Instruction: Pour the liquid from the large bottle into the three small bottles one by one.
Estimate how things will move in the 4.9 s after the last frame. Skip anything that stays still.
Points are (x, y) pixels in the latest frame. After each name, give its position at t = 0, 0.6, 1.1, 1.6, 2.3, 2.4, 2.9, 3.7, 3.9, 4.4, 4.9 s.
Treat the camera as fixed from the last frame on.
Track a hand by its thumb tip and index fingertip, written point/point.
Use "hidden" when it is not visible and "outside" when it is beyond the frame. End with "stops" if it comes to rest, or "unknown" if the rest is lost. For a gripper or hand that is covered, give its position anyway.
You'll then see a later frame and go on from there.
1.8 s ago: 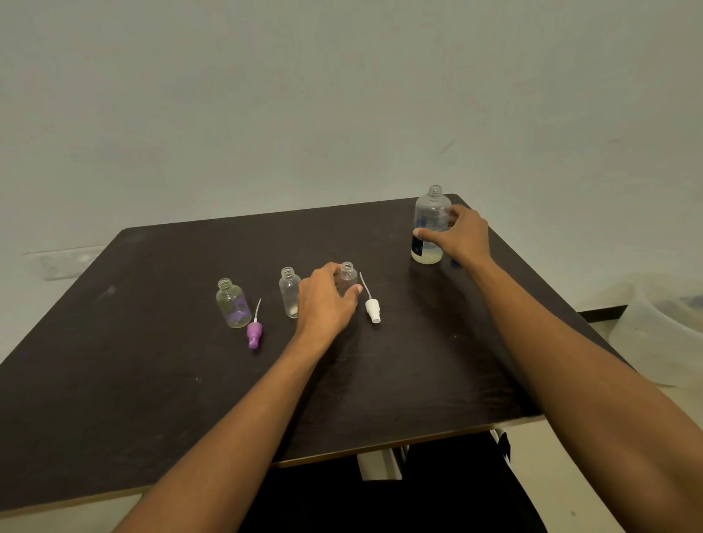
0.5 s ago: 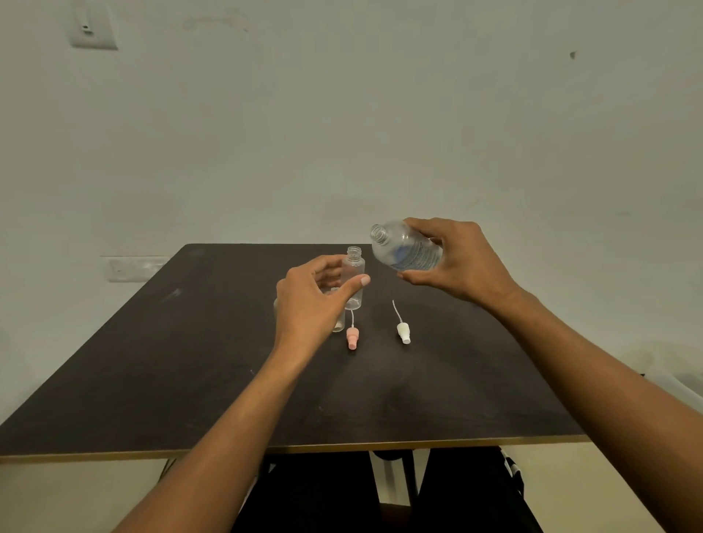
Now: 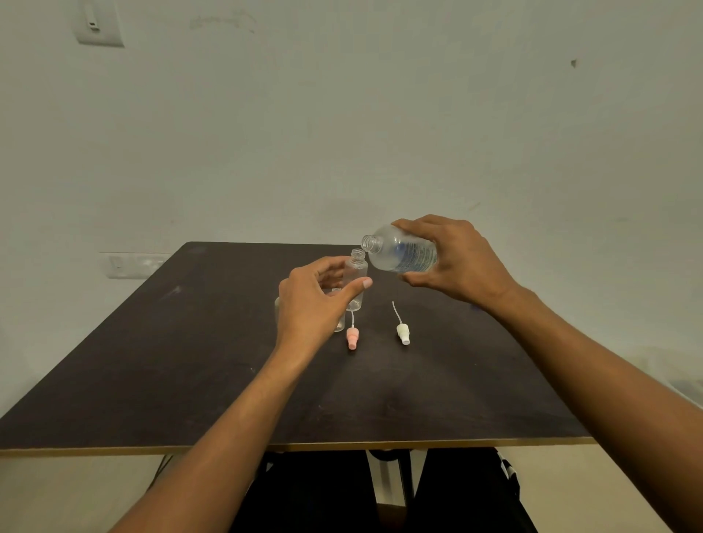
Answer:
right hand: (401, 275)/(396, 223) (403, 269)/(392, 218) (405, 266)/(392, 215) (405, 267)/(391, 216) (409, 266)/(393, 215) (410, 265)/(394, 214) stops

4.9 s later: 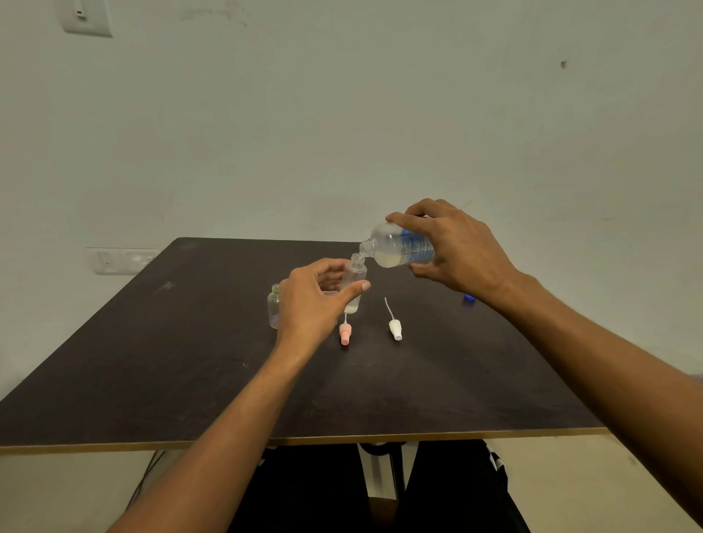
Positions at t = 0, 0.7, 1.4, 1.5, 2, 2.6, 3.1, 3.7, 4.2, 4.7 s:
large clear bottle with blue label: (402, 244) (404, 245) (406, 245) (406, 245) (407, 246) (407, 250) (437, 259) (462, 266) (477, 273) (482, 277)
small clear bottle with pale label: (354, 282) (355, 284) (357, 284) (358, 285) (359, 285) (360, 281) (365, 283) (380, 294) (378, 302) (382, 305)
left hand: (369, 282)/(351, 262) (370, 283)/(354, 264) (372, 283)/(354, 263) (372, 283)/(355, 263) (373, 283)/(355, 264) (374, 280)/(357, 260) (378, 282)/(361, 264) (389, 294)/(375, 281) (384, 301)/(371, 289) (389, 308)/(375, 293)
right hand: (408, 261)/(392, 211) (411, 261)/(395, 212) (411, 263)/(396, 212) (412, 263)/(396, 212) (414, 263)/(398, 214) (410, 274)/(403, 224) (428, 264)/(440, 237) (455, 271)/(466, 244) (469, 278)/(481, 252) (473, 281)/(486, 254)

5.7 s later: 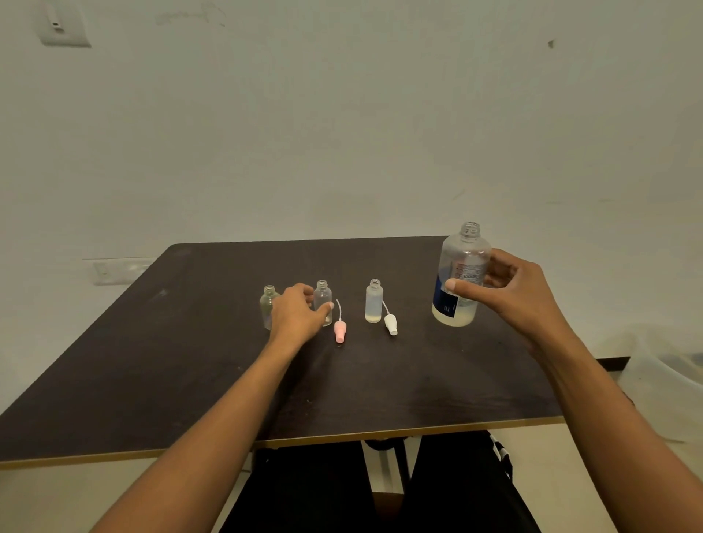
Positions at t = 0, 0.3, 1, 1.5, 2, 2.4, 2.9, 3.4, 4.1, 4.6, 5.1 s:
large clear bottle with blue label: (461, 277) (465, 278) (448, 266) (415, 241) (402, 242) stops
small clear bottle: (323, 302) (323, 301) (341, 260) (351, 274) (354, 275) (354, 280) stops
left hand: (330, 305)/(311, 293) (330, 305)/(315, 294) (348, 265)/(338, 248) (360, 277)/(351, 257) (363, 280)/(352, 260) (364, 283)/(351, 262) (363, 284)/(350, 265) stops
right hand: (452, 284)/(463, 251) (456, 286)/(468, 252) (437, 274)/(450, 242) (407, 270)/(413, 217) (405, 264)/(398, 213) (407, 263)/(397, 211) (411, 260)/(395, 210) (413, 254)/(397, 206) stops

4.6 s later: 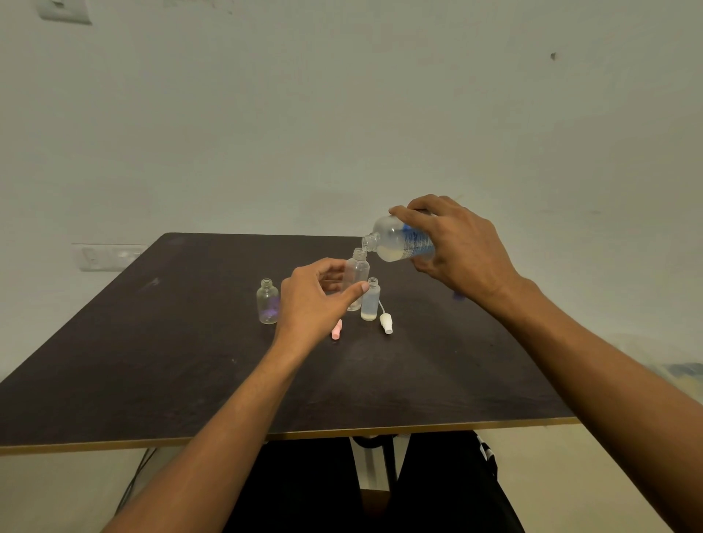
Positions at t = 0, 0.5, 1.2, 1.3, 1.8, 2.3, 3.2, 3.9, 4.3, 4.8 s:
large clear bottle with blue label: (402, 237) (403, 237) (404, 239) (405, 239) (406, 237) (406, 237) (405, 238) (404, 238) (404, 244) (410, 267)
right hand: (415, 249)/(399, 205) (415, 249)/(400, 205) (418, 249)/(400, 205) (417, 250)/(401, 205) (417, 249)/(402, 202) (419, 248)/(401, 204) (419, 248)/(401, 204) (417, 250)/(399, 205) (410, 266)/(399, 215) (397, 283)/(403, 240)

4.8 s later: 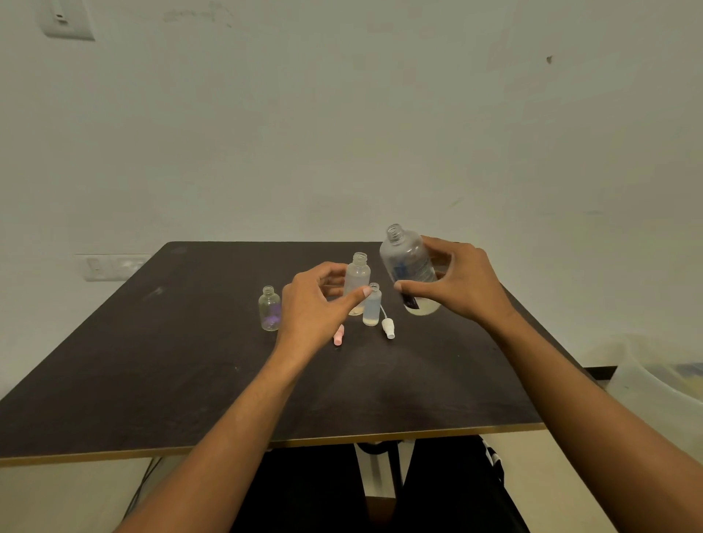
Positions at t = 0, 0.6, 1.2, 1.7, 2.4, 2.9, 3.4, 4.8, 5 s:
large clear bottle with blue label: (410, 271) (423, 276) (432, 279) (438, 282) (439, 285) (429, 283) (429, 289) (418, 259) (417, 260)
small clear bottle: (356, 284) (352, 285) (323, 296) (325, 301) (326, 303) (326, 303) (326, 303) hidden hidden
small bottle with purple print: (269, 309) (269, 309) (269, 309) (269, 309) (269, 309) (269, 309) (270, 307) (365, 285) (364, 286)
left hand: (369, 288)/(354, 271) (363, 290)/(349, 274) (331, 301)/(320, 288) (330, 307)/(321, 294) (324, 301)/(307, 281) (274, 298)/(254, 277) (278, 315)/(263, 301) (377, 297)/(360, 275) (377, 298)/(358, 274)
right hand: (397, 287)/(402, 245) (410, 282)/(423, 259) (418, 287)/(429, 255) (425, 291)/(437, 258) (427, 292)/(437, 259) (416, 293)/(429, 258) (417, 299)/(427, 262) (417, 283)/(414, 229) (416, 282)/(413, 230)

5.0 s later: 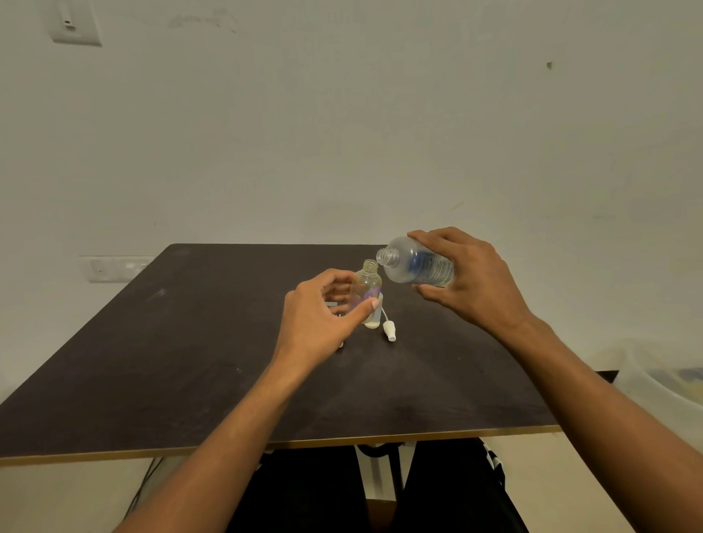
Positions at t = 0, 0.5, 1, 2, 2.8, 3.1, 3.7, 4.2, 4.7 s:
right hand: (418, 284)/(414, 233) (419, 282)/(412, 231) (425, 274)/(412, 224) (432, 266)/(411, 219) (432, 266)/(412, 221) stops

